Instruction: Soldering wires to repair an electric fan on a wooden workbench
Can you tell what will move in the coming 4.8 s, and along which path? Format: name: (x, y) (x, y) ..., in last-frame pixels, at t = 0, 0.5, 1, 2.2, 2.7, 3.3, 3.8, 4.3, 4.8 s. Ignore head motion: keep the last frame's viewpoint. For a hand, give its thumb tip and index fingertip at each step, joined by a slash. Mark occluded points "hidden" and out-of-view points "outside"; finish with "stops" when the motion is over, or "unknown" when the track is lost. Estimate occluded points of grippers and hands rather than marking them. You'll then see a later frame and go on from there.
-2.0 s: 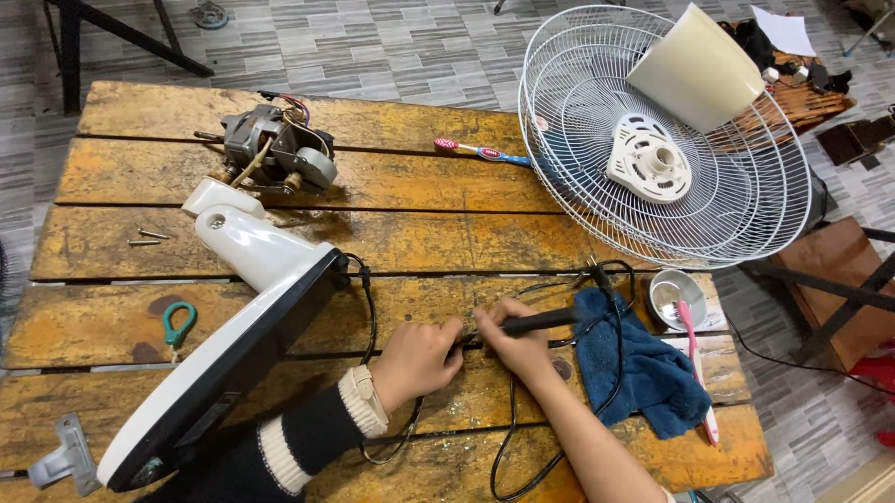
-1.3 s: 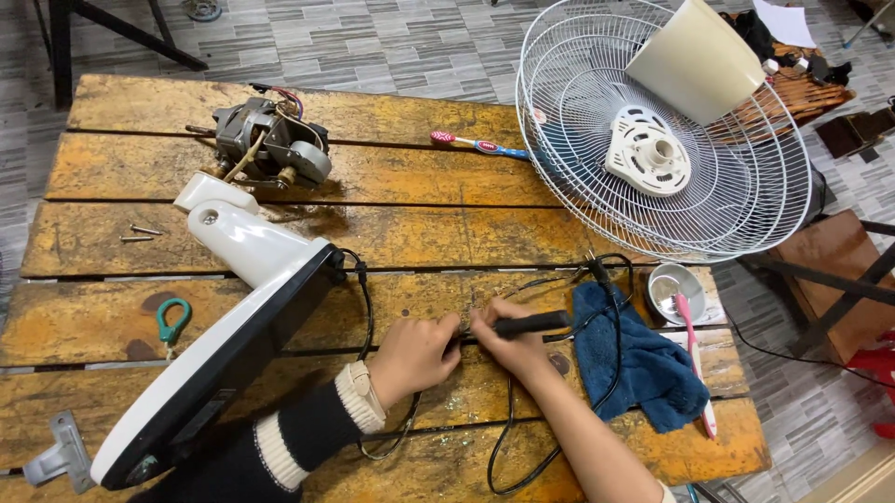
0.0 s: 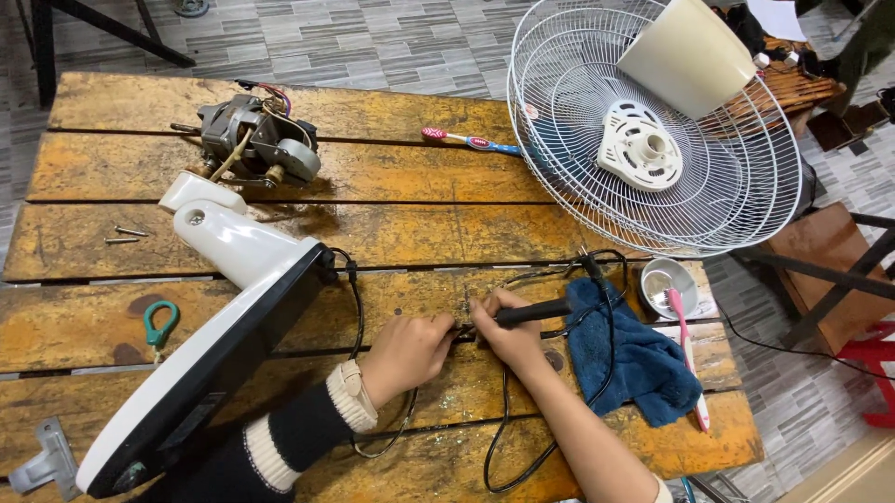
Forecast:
black-handled soldering tool: (519, 314) (539, 305) (523, 311) (518, 308) (531, 294) (562, 281) (561, 281) (525, 299) (577, 295)
right hand: (471, 303)/(490, 323) (493, 287)/(507, 311) (479, 301)/(496, 321) (478, 301)/(494, 319) (491, 295)/(503, 305) (526, 273)/(534, 289) (525, 273)/(534, 291) (480, 301)/(492, 313) (524, 266)/(532, 292)

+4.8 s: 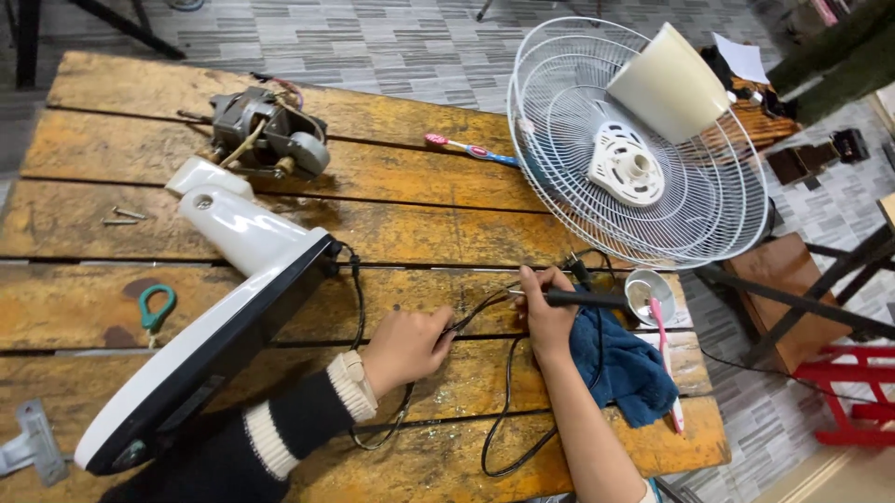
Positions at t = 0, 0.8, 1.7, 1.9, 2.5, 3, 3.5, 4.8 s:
black-handled soldering tool: (569, 298) (549, 313) (548, 304) (568, 299) (503, 303) (500, 309) (503, 299) (513, 286)
left hand: (448, 344)/(443, 328) (451, 342)/(448, 337) (448, 329)/(440, 327) (439, 325)/(447, 322) stops
right hand: (520, 269)/(527, 294) (500, 279)/(490, 283) (509, 264)/(502, 271) (520, 267)/(516, 288) (458, 289)/(468, 315) (453, 297)/(467, 321) (456, 288)/(468, 313) (472, 280)/(477, 303)

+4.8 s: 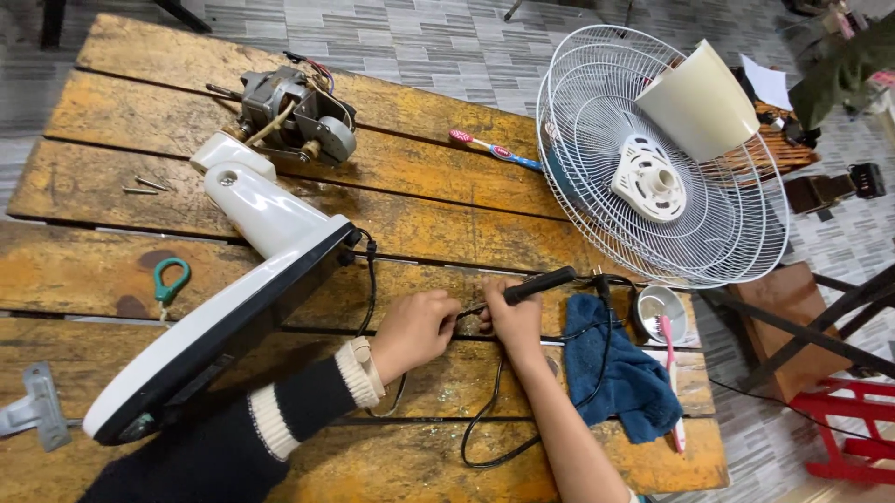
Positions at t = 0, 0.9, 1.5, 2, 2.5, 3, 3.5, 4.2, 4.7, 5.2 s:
black-handled soldering tool: (526, 289) (535, 292) (525, 305) (552, 331) (551, 331) (533, 323) (567, 310) (515, 313) stops
left hand: (450, 326)/(451, 323) (450, 321)/(452, 322) (453, 325)/(457, 320) (454, 320)/(456, 310) (466, 324)/(465, 337) (445, 335)/(441, 339) (444, 337)/(438, 346) (450, 343)/(432, 351) (446, 326)/(426, 348) (446, 322)/(428, 341)
right hand: (484, 280)/(488, 303) (492, 276)/(497, 302) (476, 288)/(487, 310) (516, 290)/(512, 288) (501, 302)/(500, 307) (485, 300)/(486, 307) (528, 274)/(522, 272) (476, 297)/(490, 321) (477, 300)/(494, 323) (470, 304)/(487, 325)

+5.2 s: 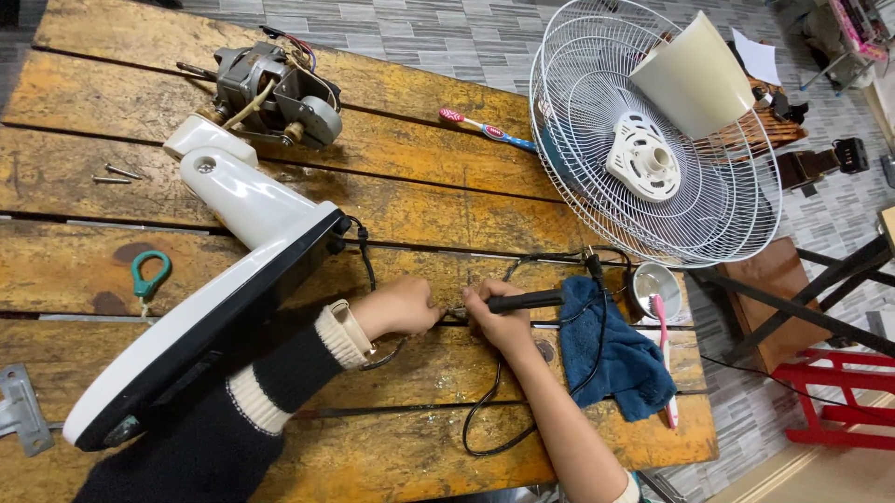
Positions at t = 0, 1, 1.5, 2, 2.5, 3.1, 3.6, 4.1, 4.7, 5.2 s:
black-handled soldering tool: (510, 302) (510, 292) (512, 293) (516, 289) (514, 287) (511, 293) (578, 285) (527, 301) (503, 315) (503, 320)
left hand: (440, 310)/(422, 330) (440, 326)/(425, 332) (439, 325)/(427, 334) (439, 324)/(425, 335) (437, 333)/(428, 337) (435, 334)/(426, 344) (443, 315)/(428, 341) stops
right hand: (464, 291)/(481, 312) (466, 286)/(476, 298) (462, 287)/(476, 302) (467, 287)/(482, 302) (470, 288)/(484, 299) (461, 285)/(474, 298) (527, 260)/(537, 280) (482, 277)/(492, 301) (454, 295)/(470, 318) (453, 299)/(468, 318)

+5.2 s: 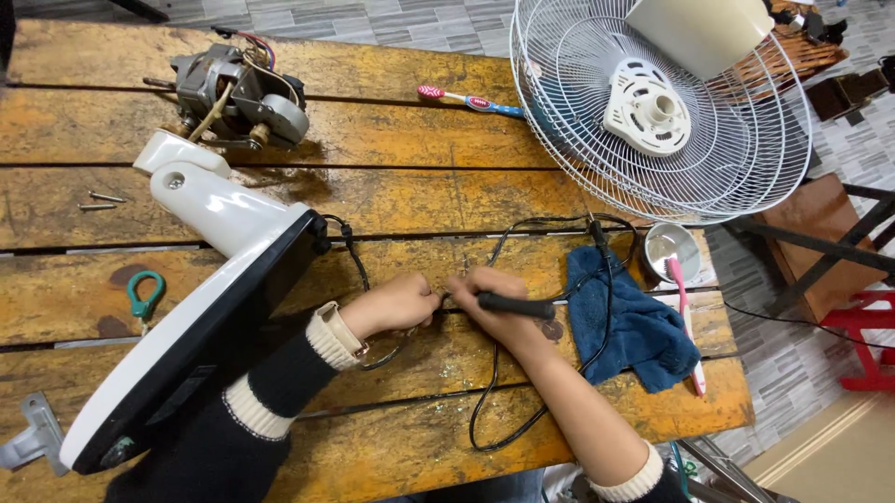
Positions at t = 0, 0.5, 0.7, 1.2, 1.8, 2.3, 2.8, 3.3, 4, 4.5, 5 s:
black-handled soldering tool: (502, 303) (569, 291) (580, 299) (558, 273) (567, 288) (513, 290) (503, 282) (512, 287) stops
black fan power cord: (443, 299) (477, 302) (493, 343) (490, 333) (462, 312) (455, 313) stops
left hand: (443, 299)/(426, 328) (460, 325)/(438, 360) (482, 376)/(436, 401) (457, 302)/(464, 299) (441, 319)/(441, 314) (444, 319)/(441, 310) (441, 317)/(437, 310) stops
right hand: (447, 286)/(465, 305) (518, 245)/(518, 244) (534, 259)/(520, 281) (506, 251)/(513, 266) (507, 264)/(502, 262) (468, 283)/(491, 302) (460, 283)/(480, 304) (464, 288)/(483, 304) (460, 290)/(484, 309) (462, 295)/(482, 308) (461, 299)/(481, 312)

